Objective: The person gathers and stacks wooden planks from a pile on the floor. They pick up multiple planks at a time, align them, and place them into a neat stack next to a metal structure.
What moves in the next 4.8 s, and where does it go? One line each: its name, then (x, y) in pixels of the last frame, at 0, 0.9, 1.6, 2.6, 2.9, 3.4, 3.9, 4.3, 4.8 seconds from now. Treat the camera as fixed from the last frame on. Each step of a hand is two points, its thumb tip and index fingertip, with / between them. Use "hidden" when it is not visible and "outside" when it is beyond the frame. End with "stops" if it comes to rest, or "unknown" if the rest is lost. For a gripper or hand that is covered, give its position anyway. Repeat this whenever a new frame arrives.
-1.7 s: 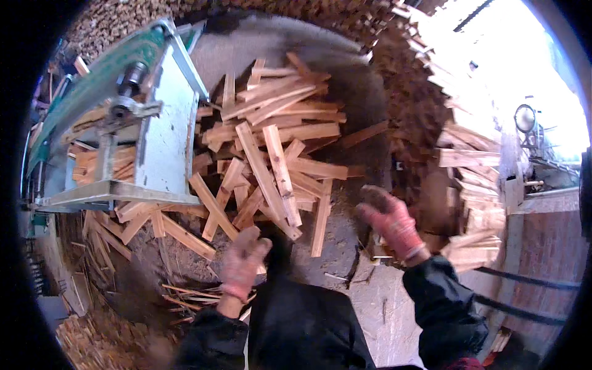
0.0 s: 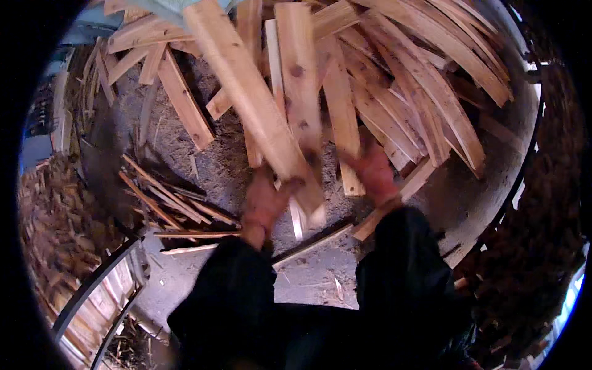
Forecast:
small bundle of wooden planks: (278, 116) (293, 195) (287, 270) (277, 284) (321, 337) hidden outside outside hidden
narrow wooden plank: hidden hidden (247, 209) (206, 211) hidden hidden hidden hidden (303, 232)
left hand: (303, 185)/(279, 161) (283, 226)/(290, 220) (277, 295)/(291, 284) (254, 293)/(284, 277) (302, 364)/(301, 310) unknown
right hand: (340, 157)/(355, 135) (308, 237)/(320, 215) (301, 279)/(302, 272) (289, 259)/(280, 258) (343, 332)/(335, 279) unknown

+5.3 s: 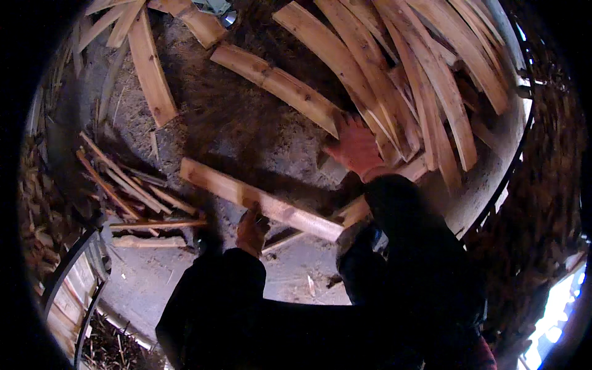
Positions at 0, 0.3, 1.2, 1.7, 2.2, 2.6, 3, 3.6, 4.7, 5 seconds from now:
narrow wooden plank: (261, 200) (275, 172) (339, 139) (339, 139) (339, 139) hidden hidden hidden hidden hidden
knotty wooden plank: (280, 86) (283, 105) (377, 145) (377, 145) (377, 145) hidden hidden hidden hidden hidden
long flat wooden plank: hidden (426, 100) (426, 164) (429, 125) (373, 122) hidden hidden hidden hidden hidden
thin pale wood strip: (282, 242) (282, 242) (282, 242) (283, 251) (149, 206) (174, 144) stops
large bundle of wooden planks: hidden hidden hidden hidden hidden (350, 139) (331, 129) (362, 131) (330, 105) (345, 109)
left hand: (255, 207)/(260, 208) (276, 172)/(274, 165) (357, 235)/(341, 212) (302, 245)/(299, 241) (116, 216)/(119, 205) (308, 147)/(311, 145) (330, 124)/(336, 122) (317, 115)/(329, 113) (324, 123)/(331, 124) (340, 116)/(344, 123)
right hand: (328, 150)/(339, 117) (327, 168)/(338, 135) (411, 205)/(429, 171) (416, 208)/(436, 182) (404, 255)/(424, 214) (419, 152)/(434, 126) (406, 134)/(418, 104) (419, 84)/(433, 64) (413, 38)/(424, 19) (438, 65)/(445, 46)

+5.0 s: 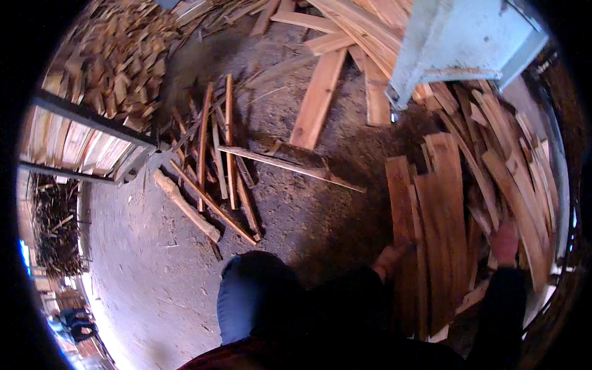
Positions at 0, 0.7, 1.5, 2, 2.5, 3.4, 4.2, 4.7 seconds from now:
thin pale wood strip: (291, 167) (279, 165) (206, 105) stops
large bundle of wooden planks: (430, 236) (425, 221) (410, 215) (408, 229) (387, 239) (390, 242) (403, 244) (399, 241)
left hand: (412, 241)/(407, 249) (329, 164)/(330, 165) (289, 117)/(290, 120) (379, 256)/(370, 249) (366, 250)/(362, 250) (368, 233)/(372, 226) (380, 231)/(391, 239) (382, 235)/(390, 238)
right hand: (493, 234)/(504, 220) (419, 267)/(431, 244) (446, 208)/(461, 197) (427, 243)/(438, 235) (449, 255)/(462, 256) (488, 291)/(483, 289) (429, 259)/(430, 256) (424, 233)/(440, 224)

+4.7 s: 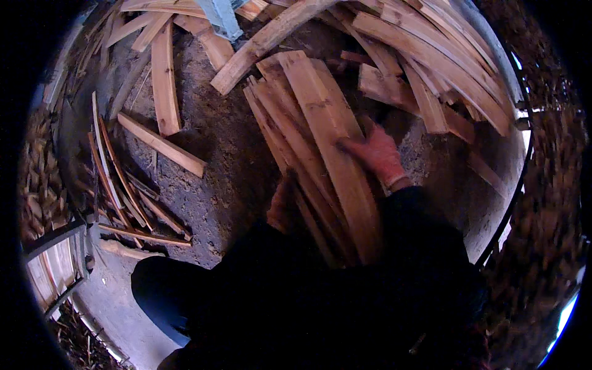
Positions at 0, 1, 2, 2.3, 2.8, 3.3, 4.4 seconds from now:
large bundle of wooden planks: (319, 162) (318, 166) (322, 287) (307, 271) (367, 259) hidden hidden
left hand: (288, 167)/(308, 164) (295, 190)/(304, 182) (264, 301)/(290, 287) (262, 279)/(280, 273) (245, 290)/(262, 270) unknown
right hand: (340, 141)/(360, 123) (345, 128)/(329, 141) (368, 253)/(341, 260) (342, 242)/(321, 245) (501, 279)/(425, 234) unknown

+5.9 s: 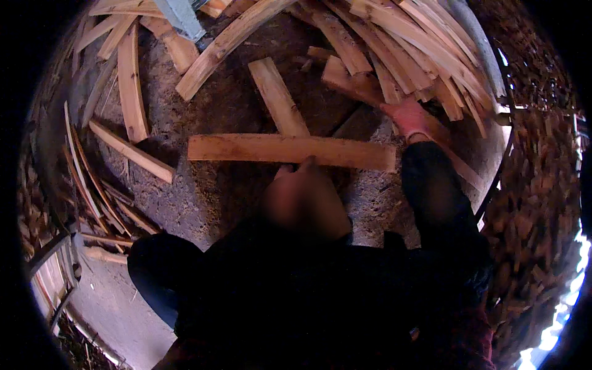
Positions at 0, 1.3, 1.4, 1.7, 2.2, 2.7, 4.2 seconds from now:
loose bundle of wooden planks: (294, 150) (312, 137) (311, 132) (306, 130) (306, 128) (313, 144) (301, 123)
tapered wooden plank: hidden hidden (386, 98) (386, 98) (386, 98) (386, 98) (318, 147)
left hand: (307, 164)/(297, 164) (301, 136)/(286, 142) (304, 134)/(290, 136) (299, 139)/(287, 135) (310, 139)/(286, 140) (298, 137)/(280, 143) (300, 163)/(297, 158)
right hand: (379, 109)/(402, 102) (355, 119)/(370, 90) (327, 128)/(339, 94) (310, 131)/(326, 99) (332, 58)/(350, 51) (407, 171)/(414, 136) (378, 123)/(390, 111)

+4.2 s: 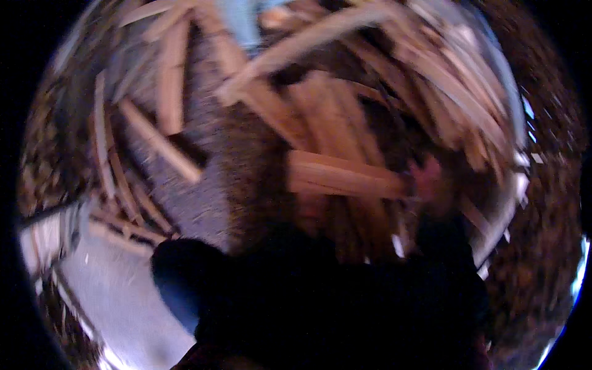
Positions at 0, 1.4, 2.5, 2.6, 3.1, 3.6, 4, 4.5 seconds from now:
loose bundle of wooden planks: (338, 148) (349, 153) (335, 154) (335, 154) (335, 154) (335, 154) (336, 152) (338, 161)
long rough-edged plank: (301, 44) (301, 44) (301, 44) (301, 44) (301, 44) (301, 44) (309, 61) (235, 57)
tapered wooden plank: (350, 176) (373, 183) (373, 183) (373, 183) (373, 183) (346, 178) hidden hidden
bark-covered wood strip: (375, 94) (421, 124) (117, 75) (130, 89) (96, 151) stops
left hand: (330, 188)/(326, 181) (327, 157)/(330, 150) (85, 80)/(104, 58) (77, 76)/(95, 56) (135, 125)/(136, 113) (257, 135)/(249, 112) (224, 89)/(215, 63) (156, 115)/(147, 104)
right hand: (409, 163)/(422, 152) (424, 103)/(418, 82) (112, 111)/(128, 88) (110, 116)/(134, 96) (396, 156)/(406, 143) (381, 208)/(395, 173) (350, 168)/(378, 146) (352, 162)/(379, 146)

